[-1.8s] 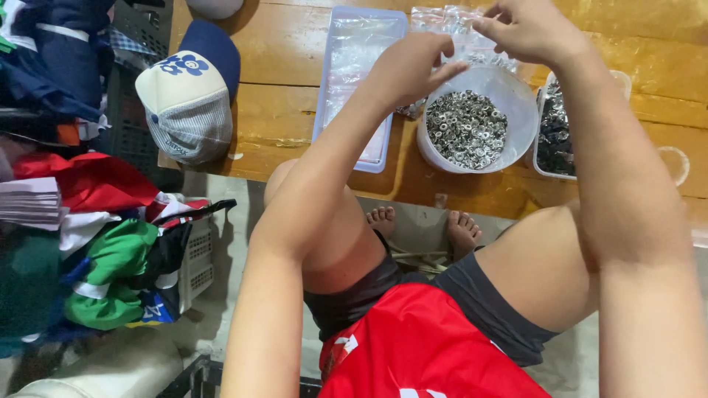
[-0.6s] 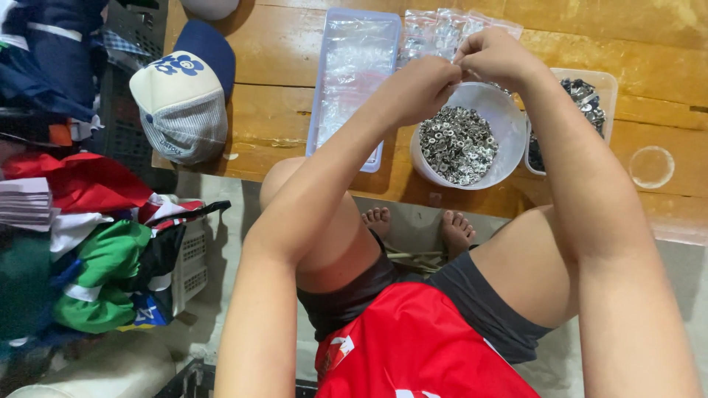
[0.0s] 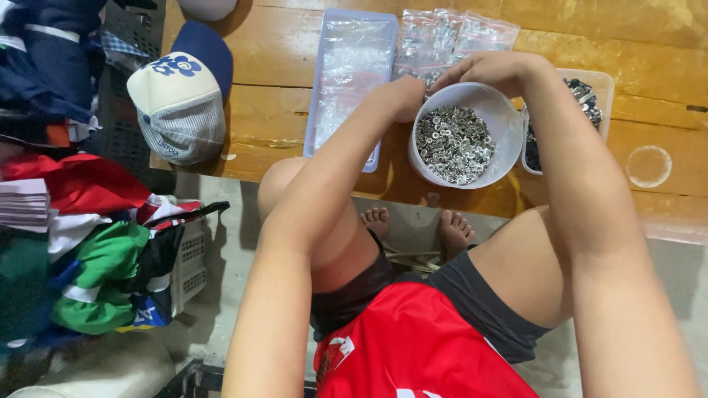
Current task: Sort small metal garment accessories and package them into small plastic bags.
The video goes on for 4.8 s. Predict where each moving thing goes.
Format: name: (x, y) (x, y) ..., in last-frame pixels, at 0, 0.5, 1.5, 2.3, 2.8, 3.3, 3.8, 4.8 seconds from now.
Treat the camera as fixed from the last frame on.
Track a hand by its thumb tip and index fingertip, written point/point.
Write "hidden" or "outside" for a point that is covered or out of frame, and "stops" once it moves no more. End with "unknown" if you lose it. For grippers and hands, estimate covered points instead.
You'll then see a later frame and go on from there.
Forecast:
left hand: (424, 108)/(418, 108) (415, 101)/(421, 106) (422, 101)/(440, 103) (417, 93)/(422, 99) (409, 89)/(424, 86) (354, 67)/(351, 74) (359, 109)/(360, 80) (478, 77)/(445, 85)
right hand: (453, 90)/(431, 96) (474, 76)/(463, 83) (462, 104)/(457, 105) (456, 85)/(448, 87) (498, 67)/(492, 75) (469, 103)/(466, 79) (488, 83)/(489, 68) (474, 94)/(470, 89)

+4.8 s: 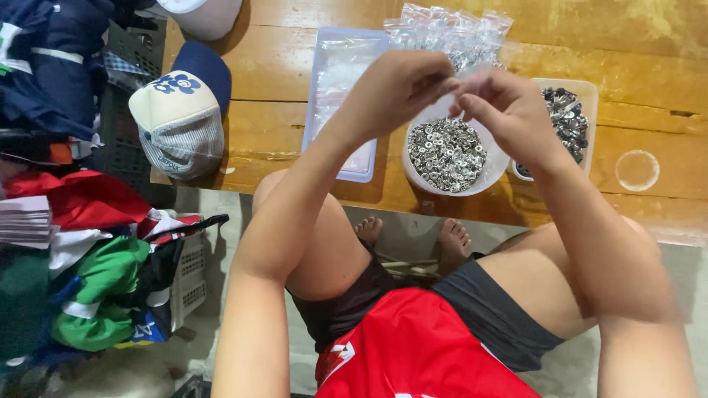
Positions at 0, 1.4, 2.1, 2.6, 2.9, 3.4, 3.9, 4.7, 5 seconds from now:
small clear zip bag: (465, 86) (441, 117) (439, 118) (443, 107) (449, 110) (456, 113) (444, 104) (454, 120) (453, 124)
left hand: (459, 84)/(429, 92) (430, 130)/(442, 113) (428, 137)/(438, 116) (423, 116)/(420, 87) (459, 140)/(450, 91) (471, 133)/(481, 77) (467, 121)/(467, 69) (455, 138)/(452, 119) (449, 128)/(456, 121)
right hand: (458, 99)/(454, 96) (447, 119)/(450, 126) (450, 118)/(448, 126) (461, 117)/(458, 124) (462, 112)/(460, 122) (456, 114)/(464, 127) (443, 103)/(451, 122) (448, 132)/(456, 138) (444, 138)/(452, 144)

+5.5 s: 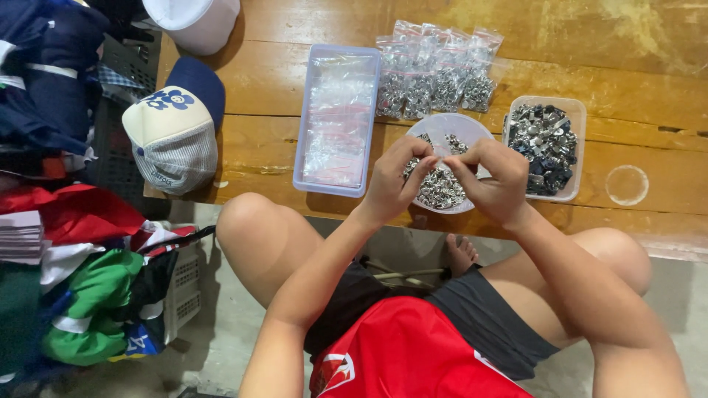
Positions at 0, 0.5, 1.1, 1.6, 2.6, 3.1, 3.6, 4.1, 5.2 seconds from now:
small clear zip bag: (438, 150) (445, 147) (454, 178) (454, 173) (447, 153) (452, 142) (451, 144) (457, 147) (437, 163)
left hand: (435, 157)/(436, 163) (457, 176)/(454, 162) (472, 190)/(470, 154) (469, 186)/(469, 149) (457, 164)/(451, 133) (443, 155)/(437, 132) (438, 146)/(434, 138) (433, 148)/(436, 141) (436, 154)/(458, 147)
right hand: (445, 155)/(454, 161) (462, 146)/(460, 146) (462, 175)/(455, 170) (461, 175)/(457, 164) (464, 144)/(467, 133) (478, 133)/(470, 138) (480, 134)/(471, 138) (489, 132)/(483, 145) (461, 161)/(470, 125)

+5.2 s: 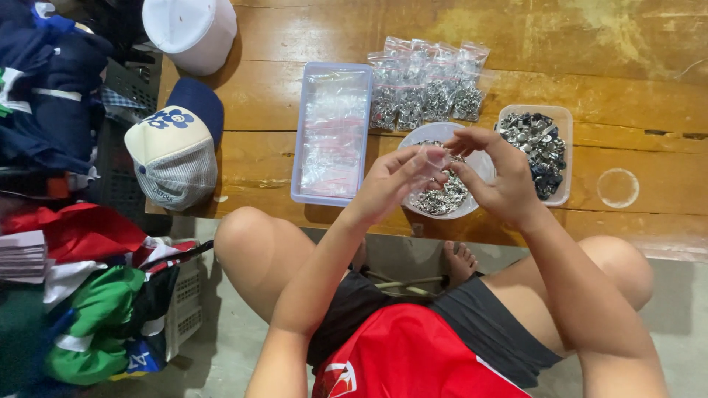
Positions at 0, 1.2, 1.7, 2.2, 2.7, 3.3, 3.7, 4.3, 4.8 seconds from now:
small clear zip bag: (426, 168) (414, 162) (418, 152) (409, 138) (403, 144) (424, 161) (440, 164) (436, 164) (386, 147)
left hand: (424, 159)/(447, 152) (411, 147)/(433, 140) (418, 151)/(428, 126) (411, 143)/(417, 108) (407, 153)/(398, 110) (444, 163)/(433, 128) (461, 177)/(452, 136) (454, 176)/(446, 141) (365, 130)/(395, 102)
right hand: (449, 165)/(456, 130) (438, 170)/(441, 166) (432, 191)/(434, 176) (425, 205)/(427, 179) (437, 187)/(435, 183) (445, 148)/(441, 140) (456, 149)/(459, 143) (449, 153)/(445, 146) (425, 192)/(424, 186)

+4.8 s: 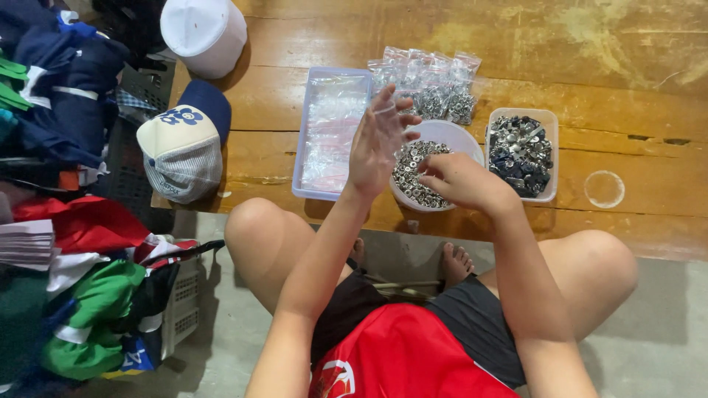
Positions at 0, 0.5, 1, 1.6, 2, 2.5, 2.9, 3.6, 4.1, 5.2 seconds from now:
small clear zip bag: (387, 130) (393, 135) (393, 134) (391, 136) (395, 139) (410, 142) (410, 145) (427, 158) (425, 158) (397, 136)
left hand: (368, 113)/(396, 88) (383, 115)/(396, 84) (382, 119)/(400, 87) (360, 114)/(403, 88) (373, 122)/(408, 96) (422, 153)/(422, 107) (433, 155)/(421, 108) (447, 169)/(439, 135) (443, 166)/(435, 140) (380, 123)/(403, 93)
right hand: (424, 178)/(423, 175) (413, 201)/(415, 178) (418, 180)/(409, 168) (417, 203)/(409, 181) (408, 188)/(410, 179) (420, 169)/(419, 168) (427, 163)/(423, 161) (440, 132)/(431, 126) (433, 136)/(422, 136) (423, 178)/(418, 176)

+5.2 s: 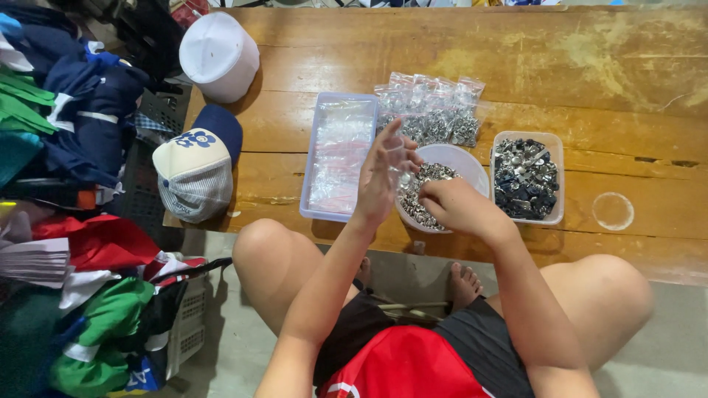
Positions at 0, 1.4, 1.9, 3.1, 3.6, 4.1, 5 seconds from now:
small clear zip bag: (396, 161) (403, 158) (410, 163) (415, 171) (425, 181) (424, 184) (424, 187)
left hand: (379, 149)/(402, 121) (387, 150)/(412, 123) (409, 164)/(418, 127) (431, 178)/(425, 144) (444, 192)/(439, 161) (443, 193)/(439, 163) (444, 193)/(438, 168)
right hand: (423, 200)/(419, 198) (418, 192)/(412, 187) (417, 187)/(416, 187) (442, 170)/(435, 162) (441, 170)/(432, 165) (438, 177)/(433, 173) (433, 174)/(429, 169)

